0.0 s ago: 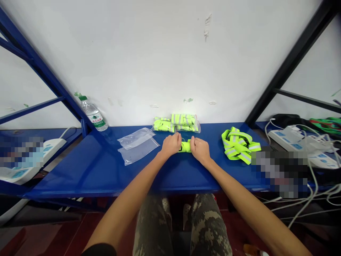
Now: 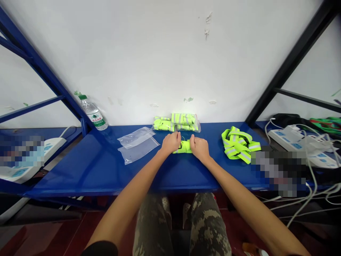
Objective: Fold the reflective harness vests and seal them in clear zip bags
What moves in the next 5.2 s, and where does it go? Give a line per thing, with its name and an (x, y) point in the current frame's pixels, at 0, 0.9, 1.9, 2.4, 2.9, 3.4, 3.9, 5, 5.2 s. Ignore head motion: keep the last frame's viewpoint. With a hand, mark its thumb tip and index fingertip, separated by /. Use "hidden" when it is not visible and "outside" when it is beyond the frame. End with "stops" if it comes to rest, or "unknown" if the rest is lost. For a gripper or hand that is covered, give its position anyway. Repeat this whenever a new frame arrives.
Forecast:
neon yellow reflective harness vest: (184, 146) (182, 146) (180, 144) (185, 136) (187, 134) (185, 139) (183, 140) stops
clear zip bag: (139, 151) (139, 151) (139, 151) (139, 151) (139, 151) (139, 151) (139, 151) (143, 149) (152, 149)
left hand: (179, 134)/(178, 138) (178, 134)/(178, 135) (183, 139)/(179, 133) (173, 132)/(171, 133) (182, 138)/(176, 134) (181, 143)/(176, 130) (186, 147)/(177, 131) (161, 143)/(159, 135) (168, 143)/(163, 136)
right hand: (191, 136)/(191, 145) (185, 132)/(185, 142) (180, 142)/(182, 134) (184, 136)/(188, 132) (189, 132)/(191, 131) (185, 139)/(183, 137) (183, 142)/(190, 139) (177, 139)/(181, 135) (181, 137)/(182, 134)

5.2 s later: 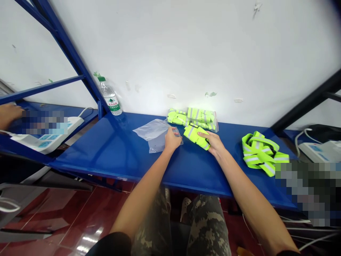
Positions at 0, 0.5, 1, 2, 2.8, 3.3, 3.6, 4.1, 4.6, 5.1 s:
neon yellow reflective harness vest: (197, 137) (202, 136) (201, 138) (202, 144) (191, 139) (184, 135) stops
clear zip bag: (164, 142) (171, 143) (171, 141) (175, 133) (178, 134) (182, 134) stops
left hand: (181, 138)/(177, 129) (192, 141)/(185, 133) (190, 138)/(186, 128) (195, 137)/(199, 128) (199, 138)/(203, 130) (199, 139)/(203, 131) (200, 141)/(205, 134) (202, 144)/(203, 141) (200, 148)/(200, 142) (200, 133)/(207, 126)
right hand: (197, 134)/(199, 131) (202, 133)/(204, 131) (201, 135)/(202, 132) (196, 143)/(198, 138) (198, 134)/(200, 135) (194, 142)/(194, 136) (197, 141)/(194, 142) (201, 139)/(202, 137) (205, 139)/(201, 139) (203, 135)/(202, 134)

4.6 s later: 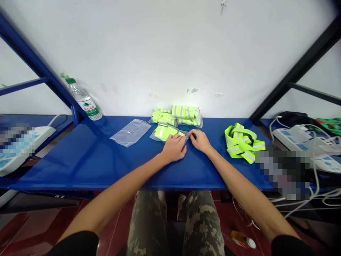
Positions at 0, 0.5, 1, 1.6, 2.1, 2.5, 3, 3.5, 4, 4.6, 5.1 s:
left hand: (186, 147)/(187, 141) (185, 132)/(192, 124) (185, 130)/(189, 121) (184, 129)/(186, 121) (183, 128)/(186, 119) (186, 129)/(187, 119) (184, 130)/(185, 119) (181, 129)/(177, 114) (178, 128)/(171, 109) (179, 126)/(172, 106) (182, 128)/(179, 111)
right hand: (191, 137)/(188, 137) (189, 133)/(188, 132) (187, 130)/(187, 133) (185, 131)/(186, 135) (184, 134)/(185, 136) (185, 133)/(186, 136) (183, 134)/(184, 135) (181, 133)/(182, 135) (182, 135)/(182, 135) (183, 133)/(184, 132) (182, 136)/(185, 135)

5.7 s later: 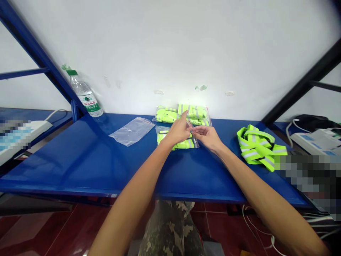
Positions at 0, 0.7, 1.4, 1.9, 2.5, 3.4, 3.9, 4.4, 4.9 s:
left hand: (189, 129)/(188, 110) (190, 131)/(190, 115) (190, 133)/(190, 117) (190, 131)/(193, 117) (186, 126)/(182, 107) (185, 125)/(182, 109) (187, 126)/(187, 112) (186, 125)/(188, 114) (187, 122)/(189, 117)
right hand: (189, 134)/(191, 131) (188, 134)/(193, 128) (188, 136)/(194, 130) (190, 137)/(195, 131) (190, 138)/(195, 133) (190, 134)/(191, 138) (191, 133)/(191, 136) stops

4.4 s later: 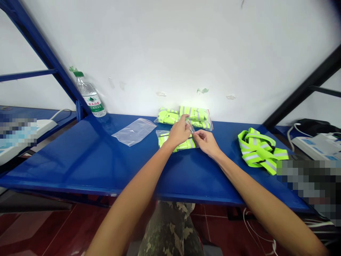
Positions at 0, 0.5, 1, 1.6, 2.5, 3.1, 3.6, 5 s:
left hand: (187, 126)/(189, 116) (189, 124)/(191, 119) (190, 123)/(191, 118) (187, 124)/(189, 118) (188, 125)/(189, 118) (191, 127)/(191, 118) (192, 128)/(193, 118) (182, 120)/(181, 110)
right hand: (191, 133)/(193, 138) (192, 132)/(193, 137) (192, 132)/(194, 135) (192, 132)/(192, 134) (193, 134)/(192, 131) (193, 133)/(194, 132) (194, 133)/(194, 133) (191, 137)/(194, 142)

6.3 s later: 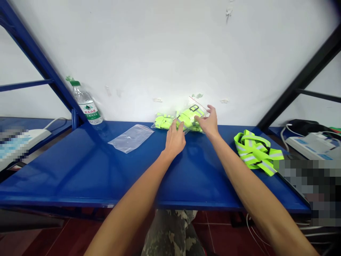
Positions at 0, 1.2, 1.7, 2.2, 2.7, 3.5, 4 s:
neon yellow reflective harness vest: (189, 117) (192, 136) (194, 138) (186, 138) hidden hidden hidden
clear zip bag: (190, 116) (193, 135) (195, 137) (186, 139) hidden hidden hidden
neon yellow reflective harness vest: (256, 151) (256, 151) (259, 153) (223, 143) (189, 124) (194, 135) (191, 140)
left hand: (183, 133)/(183, 122) (192, 142)/(188, 131) (196, 144)/(193, 134) (211, 152)/(199, 121) (183, 128)/(173, 111) (148, 120)/(154, 115) (147, 115)/(159, 113)
right hand: (196, 115)/(203, 107) (205, 139)/(208, 134) (231, 147)/(229, 140) (216, 131)/(208, 128) (205, 132)/(204, 129) (230, 123)/(228, 120) (187, 149)/(183, 147)

